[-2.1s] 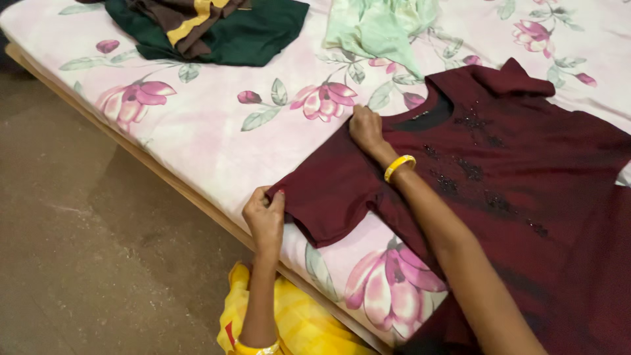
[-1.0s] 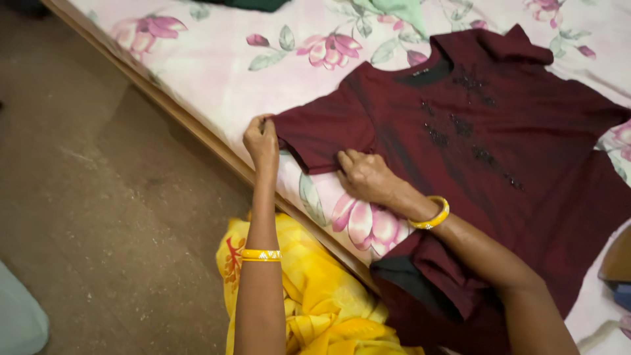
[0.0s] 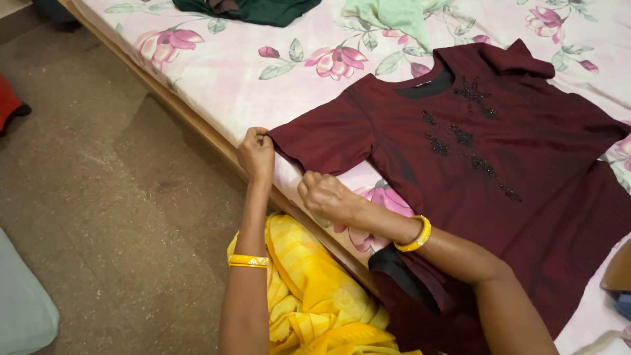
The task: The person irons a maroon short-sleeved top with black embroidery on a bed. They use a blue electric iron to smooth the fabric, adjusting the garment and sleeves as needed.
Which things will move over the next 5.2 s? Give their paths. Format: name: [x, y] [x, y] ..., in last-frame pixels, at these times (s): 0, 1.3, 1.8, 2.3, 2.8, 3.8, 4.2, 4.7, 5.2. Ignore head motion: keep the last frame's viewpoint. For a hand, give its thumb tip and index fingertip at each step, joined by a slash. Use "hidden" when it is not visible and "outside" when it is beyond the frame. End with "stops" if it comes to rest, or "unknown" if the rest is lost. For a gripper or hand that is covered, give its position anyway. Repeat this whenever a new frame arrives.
maroon embroidered top: [485, 182] [489, 198] [485, 189] [493, 189] [491, 179] stops
blue electric iron: [621, 281] [621, 281] [621, 281] [621, 281] [621, 281] [600, 208] [413, 121] [379, 160] [395, 156]
left hand: [264, 137]/[266, 132] [331, 179]/[316, 181] [322, 167]/[304, 132] [348, 185]/[344, 149] [360, 193]/[355, 166] [383, 200]/[377, 174] [373, 206]/[371, 185] [332, 185]/[321, 159] [324, 174]/[309, 146]
right hand: [319, 200]/[312, 191] [359, 179]/[368, 170] [371, 191]/[371, 183] [367, 197]/[374, 183] outside [619, 201]/[627, 187] [427, 95]/[422, 77] [374, 133]/[379, 128] [392, 134]/[388, 113]

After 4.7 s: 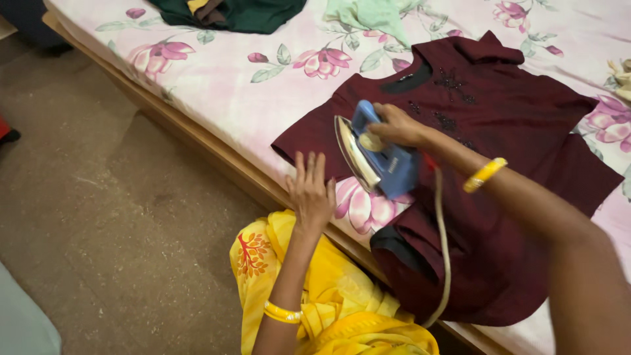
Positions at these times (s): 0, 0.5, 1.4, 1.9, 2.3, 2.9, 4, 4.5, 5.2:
blue electric iron: [376, 153] [390, 146] [352, 132] [354, 142] [346, 126] [362, 157] [356, 143] [353, 130] [366, 139]
left hand: [333, 180]/[320, 156] [324, 171]/[308, 145] [327, 186]/[308, 161] [324, 184]/[306, 158] [322, 184]/[305, 157] [323, 184]/[305, 156] [312, 174]/[298, 154] [303, 151]/[272, 128] [277, 142]/[271, 145]
right hand: [369, 128]/[373, 123] [386, 125]/[380, 108] [346, 105]/[353, 108] [345, 117]/[342, 115] [339, 101]/[342, 102] [352, 131]/[352, 127] [350, 123]/[348, 114] [349, 106]/[352, 105] [360, 117]/[359, 113]

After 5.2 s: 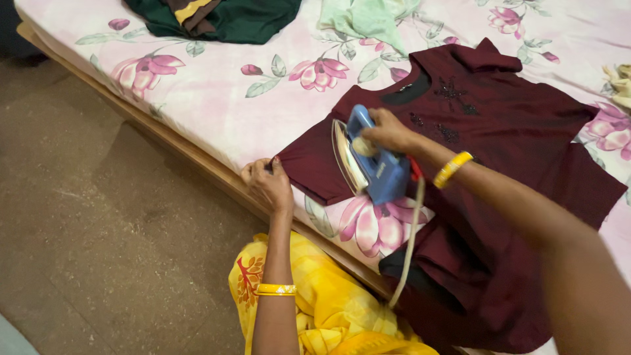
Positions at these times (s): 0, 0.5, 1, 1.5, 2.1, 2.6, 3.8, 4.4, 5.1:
blue electric iron: [370, 158] [355, 162] [338, 148] [337, 182] [329, 185] [320, 173] [303, 165] [376, 209] [333, 144]
left hand: [277, 160]/[270, 164] [267, 155]/[266, 156] [262, 158]/[263, 155] [254, 170]/[241, 154] [269, 186]/[253, 161] [274, 189]/[252, 179] [273, 195]/[253, 181] [281, 184]/[257, 167] [302, 182]/[279, 156]
right hand: [362, 135]/[361, 130] [347, 139]/[341, 131] [332, 124]/[330, 119] [327, 164]/[315, 142] [319, 170]/[308, 141] [306, 160]/[303, 136] [289, 152]/[287, 132] [369, 191]/[358, 154] [326, 120]/[332, 116]

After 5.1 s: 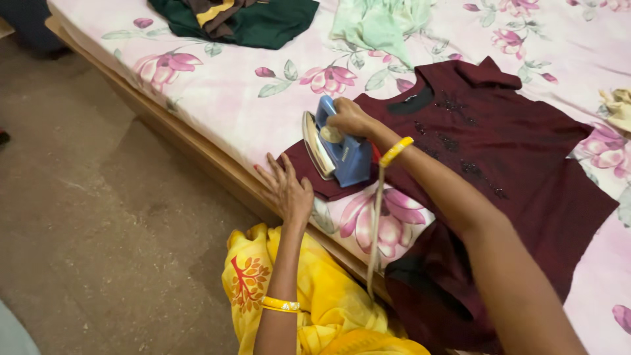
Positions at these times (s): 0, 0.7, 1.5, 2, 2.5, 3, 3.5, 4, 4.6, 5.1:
blue electric iron: [336, 145] [352, 152] [358, 158] [359, 157] [357, 149] [368, 161] [387, 171] [347, 137] [349, 149] [349, 172]
left hand: [305, 180]/[283, 154] [302, 181]/[277, 155] [302, 180]/[276, 154] [301, 181]/[275, 155] [302, 178]/[276, 152] [301, 175]/[274, 149] [297, 158]/[267, 136] [275, 151]/[273, 154] [273, 150]/[271, 154] [268, 145]/[269, 150]
right hand: [330, 122]/[336, 118] [347, 129]/[349, 127] [355, 134]/[358, 131] [356, 135]/[352, 132] [354, 125]/[355, 124] [366, 140]/[359, 137] [383, 151]/[377, 139] [344, 113]/[346, 113] [343, 129]/[336, 123] [341, 154]/[336, 139]

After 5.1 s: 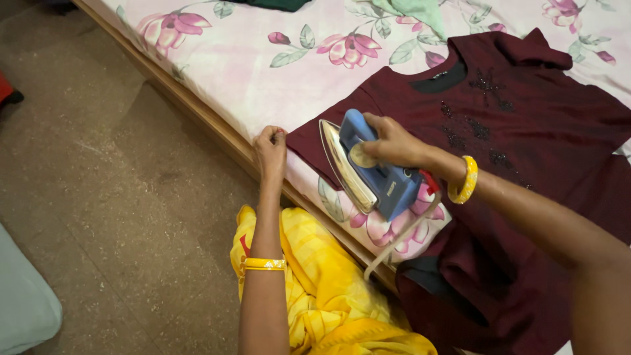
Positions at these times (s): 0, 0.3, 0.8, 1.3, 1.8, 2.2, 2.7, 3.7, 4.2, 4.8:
blue electric iron: [369, 167] [353, 160] [345, 178] [313, 157] [348, 200] [319, 159] [399, 216] [391, 158] [368, 119] [449, 200]
left hand: [282, 131]/[283, 136] [273, 140]/[276, 135] [282, 182]/[261, 170] [300, 196]/[269, 178] [302, 199]/[276, 184] [293, 193]/[269, 178] [300, 169]/[279, 149] [332, 159]/[308, 129] stops
right hand: [361, 147]/[356, 129] [343, 139]/[342, 128] [340, 160]/[333, 133] [303, 136]/[303, 116] [344, 176]/[336, 140] [305, 142]/[302, 117] [384, 185]/[375, 148] [384, 135]/[376, 126] [358, 93]/[364, 92] [413, 172]/[403, 150]

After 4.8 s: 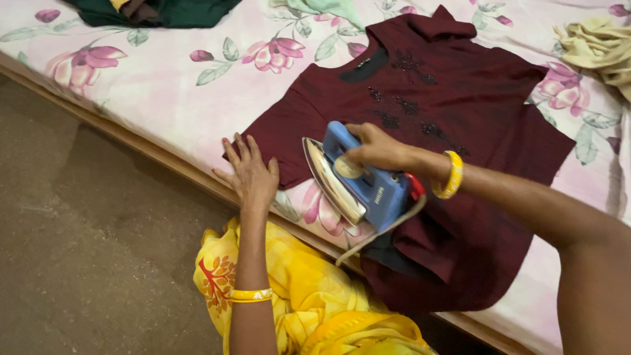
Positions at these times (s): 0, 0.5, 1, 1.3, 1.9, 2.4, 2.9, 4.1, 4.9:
maroon embroidered top: [429, 146] [429, 146] [429, 146] [429, 146] [429, 146] [429, 146] [422, 151] [415, 199] [418, 176]
blue electric iron: [356, 177] [476, 140] [612, 193] [607, 220] [590, 225] [604, 221] [604, 221] [604, 221] hidden
left hand: [274, 161]/[248, 136] [318, 185]/[307, 152] [298, 170]/[301, 146] [297, 168]/[301, 149] [295, 169]/[301, 151] [285, 167]/[292, 148] [258, 157]/[260, 158] [321, 101]/[301, 80] [301, 71]/[300, 76]
right hand: [345, 158]/[335, 139] [495, 124]/[492, 101] outside outside [622, 215]/[612, 223] [550, 192]/[556, 194] [383, 171]/[382, 166] [434, 95]/[439, 98] [406, 21]/[410, 27]

